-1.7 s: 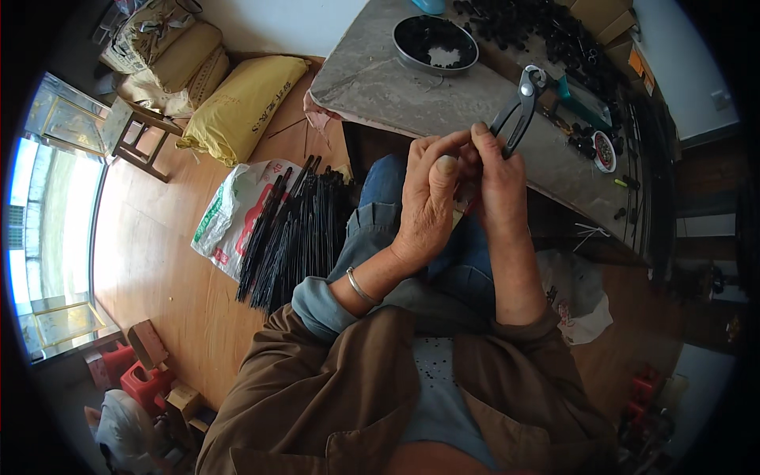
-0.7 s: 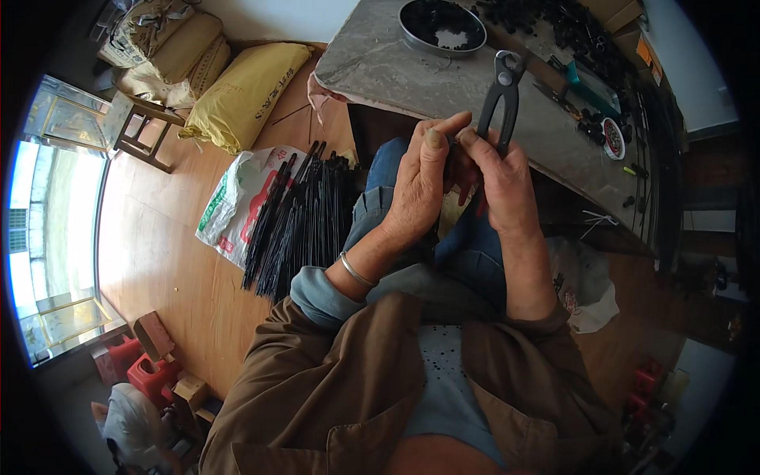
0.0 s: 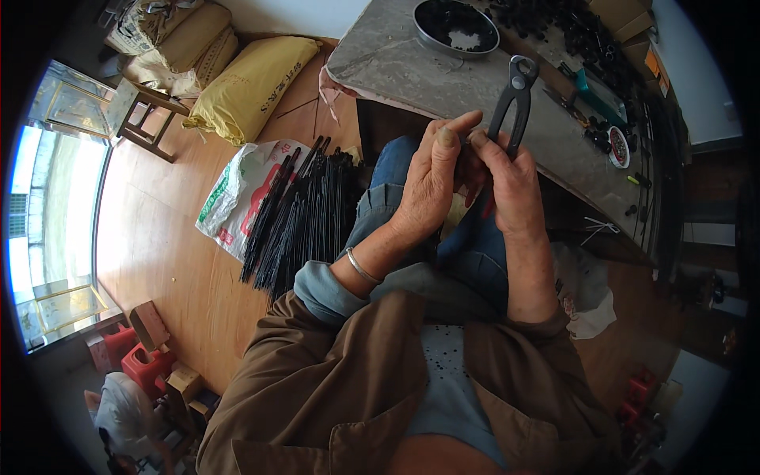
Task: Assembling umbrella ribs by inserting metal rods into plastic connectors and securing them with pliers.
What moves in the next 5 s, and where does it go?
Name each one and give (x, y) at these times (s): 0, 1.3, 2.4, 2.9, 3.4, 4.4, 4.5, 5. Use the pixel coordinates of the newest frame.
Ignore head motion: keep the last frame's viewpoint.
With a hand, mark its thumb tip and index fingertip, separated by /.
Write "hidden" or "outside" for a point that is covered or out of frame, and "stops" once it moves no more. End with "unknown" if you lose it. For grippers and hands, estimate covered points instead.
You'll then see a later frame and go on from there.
red-handled end-cutting pliers: (505, 133) (508, 237) (512, 185) (577, 136) (572, 151) stops
black umbrella rib bundle with connector: (464, 164) (452, 155) (472, 146) (258, 193) (291, 170) (285, 179) (288, 180) (274, 193)
left hand: (443, 128)/(474, 120) (441, 105)/(480, 168) (438, 81)/(476, 138) (245, 87)/(231, 85) (316, 171)/(293, 162) (326, 180)/(310, 170) (327, 187)/(310, 179) (307, 198)/(302, 199)
right hand: (480, 132)/(475, 157) (504, 243)/(478, 231) (506, 189)/(509, 173) (577, 146)/(587, 135) (651, 190)/(657, 187) (644, 172)/(654, 176) (651, 182)/(655, 185) (647, 172)/(653, 179)

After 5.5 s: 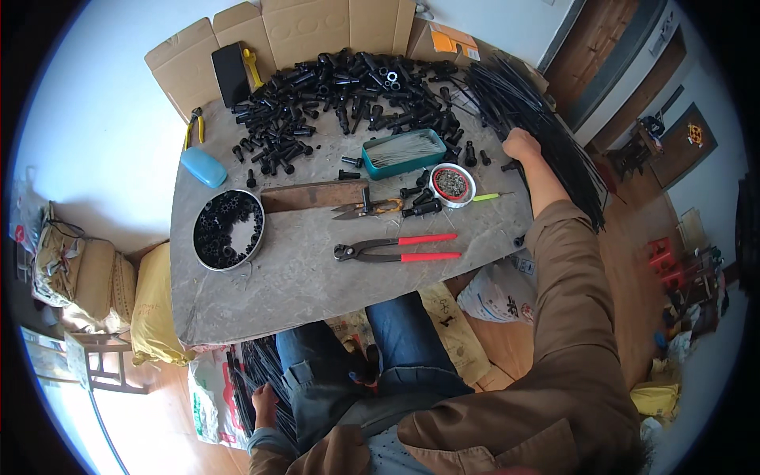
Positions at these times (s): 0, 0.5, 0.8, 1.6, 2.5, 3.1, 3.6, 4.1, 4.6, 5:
bundle of thin black umbrella ribs: (512, 137) (547, 66) (541, 81) (418, 78) (234, 178) (304, 181) (325, 191) (351, 117) (390, 156) (357, 166)
left hand: (268, 383)/(271, 386) (275, 383)/(280, 386) (276, 372)/(280, 372) (286, 377)/(283, 368) (250, 121)/(283, 134) (305, 130)/(335, 129) (333, 157)/(360, 138) (318, 158)/(370, 162) (341, 80)/(393, 108) (368, 129)/(388, 138)
right hand: (512, 143)/(513, 139) (548, 66)/(549, 67) (549, 80)/(549, 83) outside (340, 249)/(333, 212) (400, 241)/(389, 215) (407, 223)/(396, 214) (435, 85)/(397, 99) (411, 214)/(411, 232) (404, 275)/(406, 272)

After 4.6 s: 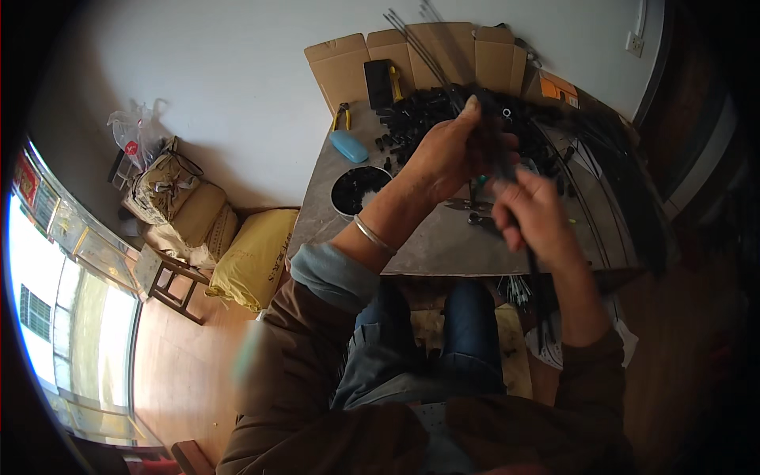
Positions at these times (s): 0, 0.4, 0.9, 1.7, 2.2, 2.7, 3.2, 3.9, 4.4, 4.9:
bundle of thin black umbrella ribs: (490, 148) (470, 155) (421, 200) (443, 209) (434, 232) (438, 216) (441, 221) (439, 220) stops
thin metal wire: hidden hidden hidden hidden hidden hidden hidden (479, 89) (440, 105) (464, 174)
left hand: (467, 100)/(496, 124) (480, 132)/(492, 143) (433, 201)/(457, 202) (452, 243)/(445, 227) (415, 262)/(412, 184) (457, 202)/(466, 189) (459, 208)/(466, 196) (458, 200)/(467, 191) (459, 197)/(466, 189) (450, 192)/(460, 186)
right hand: (497, 180)/(497, 197) (487, 234)/(489, 239) (429, 230)/(428, 228) (442, 151)/(425, 150) (427, 228)/(414, 224) (434, 231)/(425, 208) (498, 169)/(499, 168) (491, 101)/(479, 89) (444, 119)/(435, 102) (480, 178)/(483, 175)

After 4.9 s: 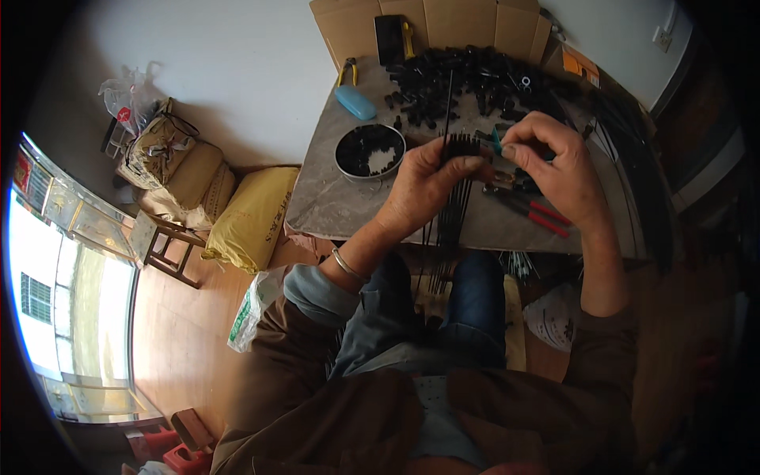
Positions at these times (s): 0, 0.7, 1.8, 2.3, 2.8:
left hand: (474, 160)/(484, 155) (477, 163)/(486, 159) (490, 175)/(503, 160) (487, 173)/(501, 156) (484, 170)/(494, 154)
right hand: (509, 149)/(512, 146) (517, 157)/(512, 149) (510, 148)/(504, 145) (511, 144)/(503, 141) (490, 145)/(480, 131)

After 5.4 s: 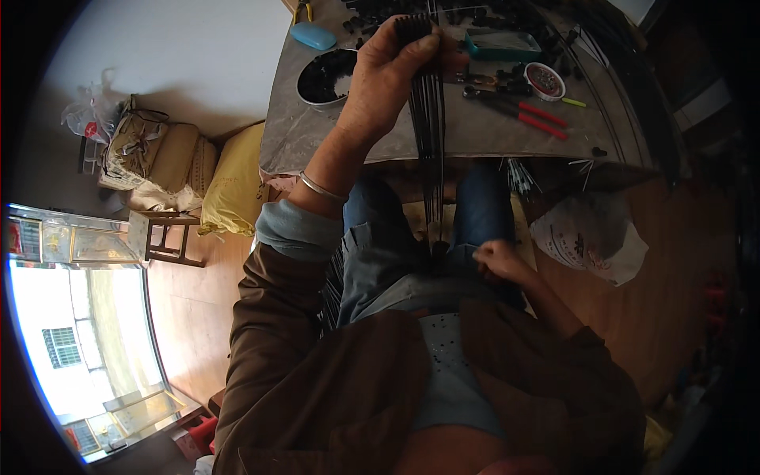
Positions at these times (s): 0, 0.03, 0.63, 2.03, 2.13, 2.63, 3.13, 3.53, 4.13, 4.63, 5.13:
bundle of thin black umbrella ribs: (427, 113) (435, 113) (430, 108) (422, 108) (424, 104) (421, 104) (420, 104) (423, 107) (424, 104) (449, 118) (444, 122)
thin metal wire: (457, 12) (467, 12) (456, 33) (446, 22) (449, 20) (446, 19) (442, 18) (448, 23) (437, 26) hidden hidden
left hand: (427, 43)/(440, 38) (434, 41)/(447, 36) (443, 56)/(449, 50) (436, 47)/(438, 27) (435, 44)/(436, 24) (426, 41)/(430, 22) (424, 39)/(428, 21) (430, 38)/(435, 22) (430, 42)/(439, 32) (443, 163)/(445, 133) (450, 166)/(442, 100)
right hand: (474, 247)/(470, 253) (477, 239)/(473, 243) (433, 115)/(445, 105) (468, 117)/(466, 110) (469, 109)/(466, 102) (464, 100)/(460, 96) (463, 101)/(458, 97) (454, 108)/(451, 101) (419, 93)/(418, 78) (408, 81)/(401, 52) (492, 37)/(496, 36)

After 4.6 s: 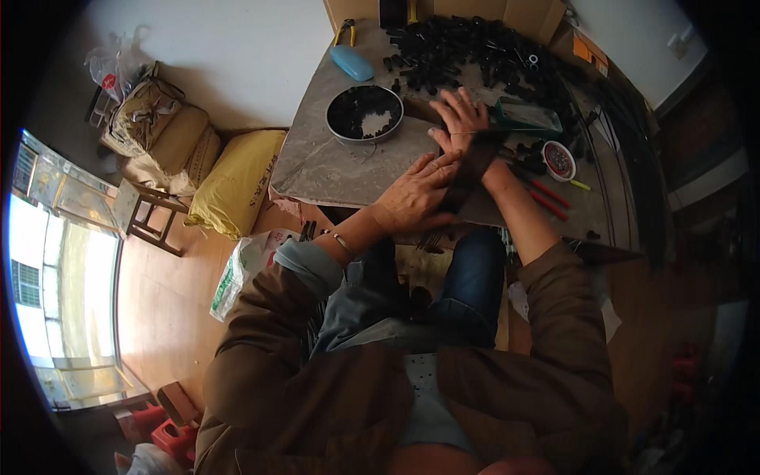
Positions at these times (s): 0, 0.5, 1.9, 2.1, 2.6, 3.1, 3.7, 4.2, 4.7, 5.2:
bundle of thin black umbrella ribs: (465, 178) (461, 182) (449, 186) stops
left hand: (452, 221)/(460, 193) (457, 225)/(465, 160) (452, 232)/(458, 168) stops
right hand: (434, 132)/(435, 102) (522, 106)/(525, 105) (471, 110)/(472, 108) (478, 112)/(479, 110) (487, 112)/(486, 109) (489, 113)/(488, 110) (480, 110)/(476, 106) (475, 109)/(472, 107) (470, 107)/(470, 104) (465, 104)/(462, 101)

